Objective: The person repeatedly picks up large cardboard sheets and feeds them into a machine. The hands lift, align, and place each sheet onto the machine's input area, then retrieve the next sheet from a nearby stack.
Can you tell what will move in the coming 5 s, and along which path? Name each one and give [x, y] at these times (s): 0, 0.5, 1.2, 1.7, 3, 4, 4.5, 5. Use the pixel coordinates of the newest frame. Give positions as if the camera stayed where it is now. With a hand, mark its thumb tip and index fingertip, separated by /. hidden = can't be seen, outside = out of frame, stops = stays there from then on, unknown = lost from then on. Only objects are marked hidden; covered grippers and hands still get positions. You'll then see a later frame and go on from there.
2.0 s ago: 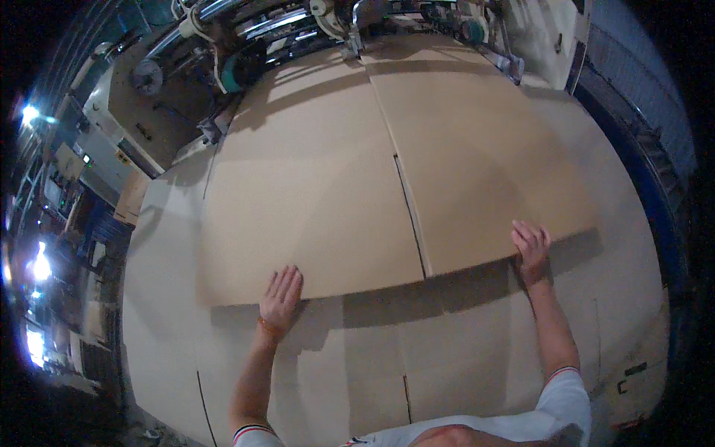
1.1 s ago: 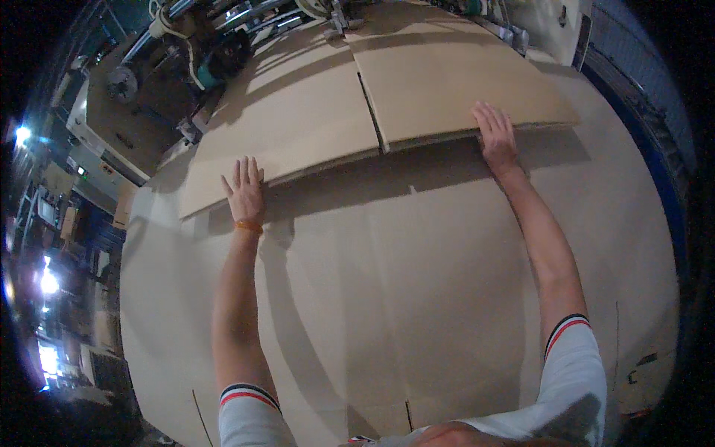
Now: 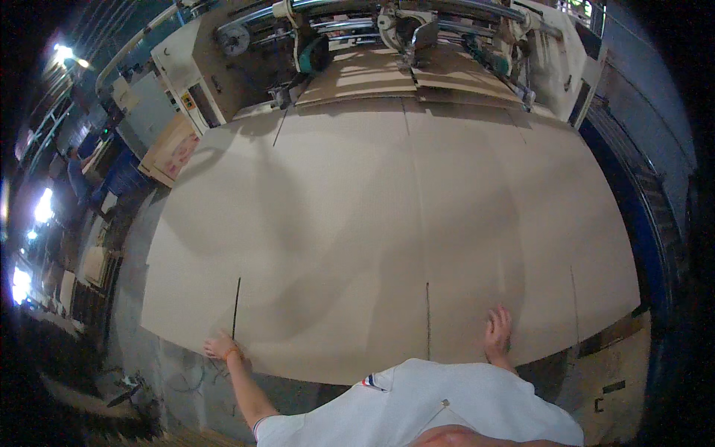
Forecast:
large slotted cardboard sheet: [402, 201] [398, 200] [382, 209] [384, 230] [419, 211] [461, 236] [465, 235] [456, 244]
left hand: [220, 332]/[205, 341] [178, 347]/[182, 337] [180, 344]/[172, 336] [295, 369]/[295, 352] [122, 301]/[118, 294] [138, 351]/[132, 342] [134, 345]/[125, 336] [165, 327]/[165, 323]
right hand: [490, 324]/[493, 312] [524, 343]/[536, 345] [510, 307]/[520, 305] [436, 156]/[426, 172] [576, 330]/[580, 331] [619, 335]/[617, 333] [622, 347]/[618, 350] [593, 350]/[597, 349]

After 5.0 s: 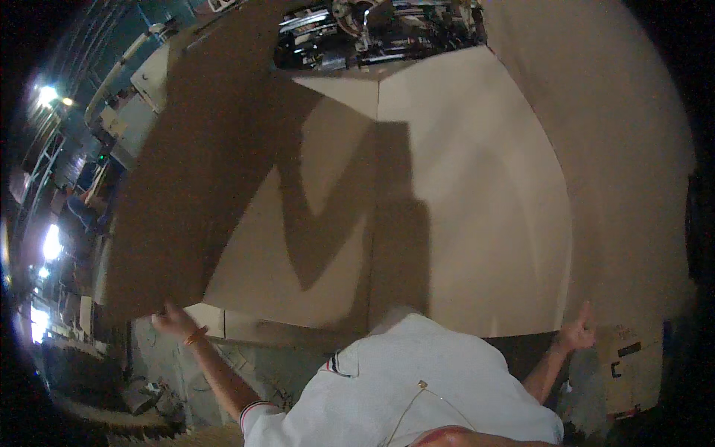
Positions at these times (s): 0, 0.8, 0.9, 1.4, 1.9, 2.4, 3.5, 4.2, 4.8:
large slotted cardboard sheet: [378, 196] [376, 176] [363, 171] [377, 149] [351, 98] [367, 101] [364, 80] [374, 84] [365, 53]
left hand: [161, 302]/[161, 300] [284, 265]/[279, 243] [312, 278]/[313, 261] [341, 293]/[348, 278] [320, 227]/[326, 211] [319, 243]/[309, 219] [301, 180]/[303, 171] [301, 135]/[302, 124] [325, 164]/[318, 148]
right hand: [584, 305]/[589, 305] [558, 231]/[566, 206] [536, 242]/[543, 217] [496, 282]/[486, 261] [496, 204]/[488, 191] [483, 229]/[488, 200] [480, 161]/[478, 149] [460, 110]/[457, 99] [464, 140]/[469, 128]

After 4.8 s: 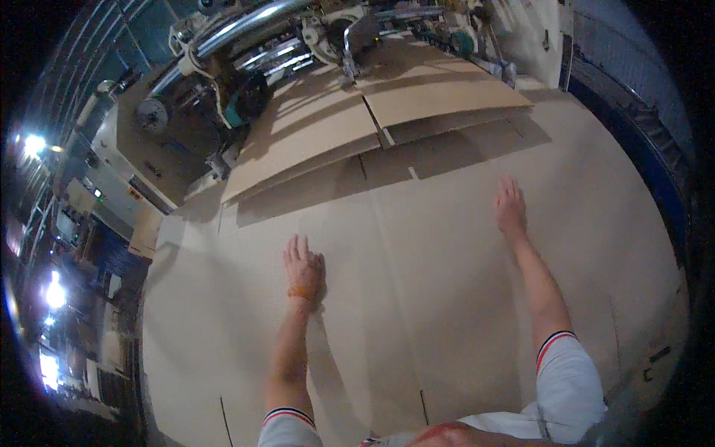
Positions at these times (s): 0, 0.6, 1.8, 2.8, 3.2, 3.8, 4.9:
large slotted cardboard sheet: [391, 268] [391, 268] [313, 369] [340, 315] [377, 364] [384, 295] [387, 325]
left hand: [320, 256]/[307, 236] [271, 407]/[247, 405] [175, 436]/[175, 432] outside outside [157, 444]/[149, 436] [82, 423]/[77, 412]
right hand: [500, 197]/[505, 180] [514, 350]/[527, 326] [570, 353]/[581, 345] [352, 248]/[350, 251] [504, 295]/[505, 289] [596, 343]/[610, 345] [632, 343]/[626, 336]

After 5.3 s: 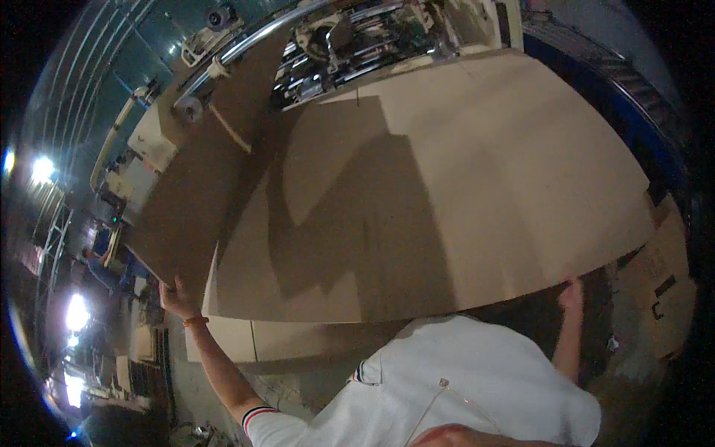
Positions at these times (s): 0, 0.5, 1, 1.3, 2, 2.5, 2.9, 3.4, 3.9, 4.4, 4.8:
large slotted cardboard sheet: [374, 190] [393, 184] [383, 184] [377, 167] [386, 166] [381, 160] [368, 132] [371, 139] [369, 123] [363, 111] [361, 104]
left hand: [173, 277]/[168, 273] [211, 282]/[209, 277] [223, 292]/[218, 288] [250, 272]/[242, 253] [386, 288]/[386, 273] [378, 279]/[379, 261] [348, 219]/[350, 202] [337, 257]/[327, 238] [321, 210]/[314, 195] [309, 166]/[310, 156] [305, 162]/[299, 147]
right hand: [566, 274]/[560, 271] [624, 280]/[617, 274] [606, 194]/[611, 194] [548, 152]/[546, 142] [500, 247]/[488, 231] [494, 236]/[486, 226] [466, 165]/[457, 159] [477, 210]/[473, 182] [460, 158]/[459, 144] [436, 120]/[430, 108] [423, 110]/[423, 93]

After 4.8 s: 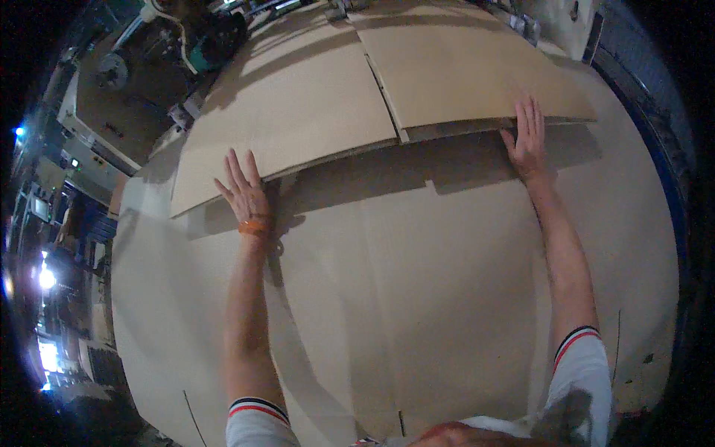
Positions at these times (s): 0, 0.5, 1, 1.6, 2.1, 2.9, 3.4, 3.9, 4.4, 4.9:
large slotted cardboard sheet: [374, 73] [343, 32] [343, 32] [343, 32] [343, 32] hidden hidden hidden hidden hidden
large slotted cardboard sheet: [374, 274] [374, 274] [374, 274] [259, 364] [251, 360] [308, 388] [319, 297] [368, 419] [360, 291] [350, 297]
left hand: [257, 176]/[246, 150] [287, 247]/[259, 228] [216, 419]/[201, 425] [191, 423]/[195, 421] [165, 417]/[170, 412] outside outside outside/[160, 445] [98, 425]/[96, 417] unknown
right hand: [501, 126]/[514, 98] [506, 217]/[520, 182] [557, 363]/[575, 347] [549, 305]/[561, 286] [543, 295]/[552, 279] [470, 269]/[408, 254] [332, 228]/[324, 222] [602, 347]/[610, 341] [578, 359]/[579, 357] [595, 360]/[590, 350]

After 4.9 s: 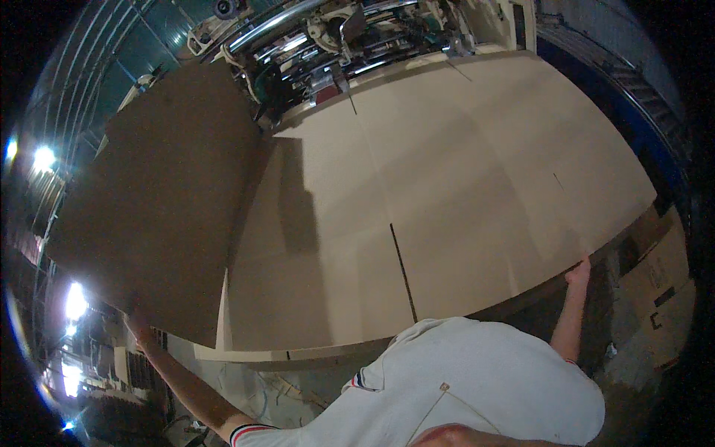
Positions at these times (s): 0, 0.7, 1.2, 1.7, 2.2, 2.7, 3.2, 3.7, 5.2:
large slotted cardboard sheet: [374, 179] [392, 182] [422, 184] [405, 169] [402, 155] [407, 165] [397, 141] [405, 164] [400, 158]
left hand: [133, 299]/[132, 295] [183, 281]/[178, 276] [212, 298]/[206, 291] [230, 284]/[225, 278] [368, 285]/[369, 271] [391, 294]/[394, 281] [370, 249]/[371, 233] [377, 296]/[376, 270] [388, 312]/[378, 282]
right hand: [583, 249]/[577, 244] [578, 282]/[575, 278] [629, 279]/[626, 275] [617, 223]/[621, 214] [540, 228]/[537, 204] [516, 260]/[501, 243] [505, 209]/[494, 199] [513, 250]/[502, 231] [502, 240]/[504, 218]

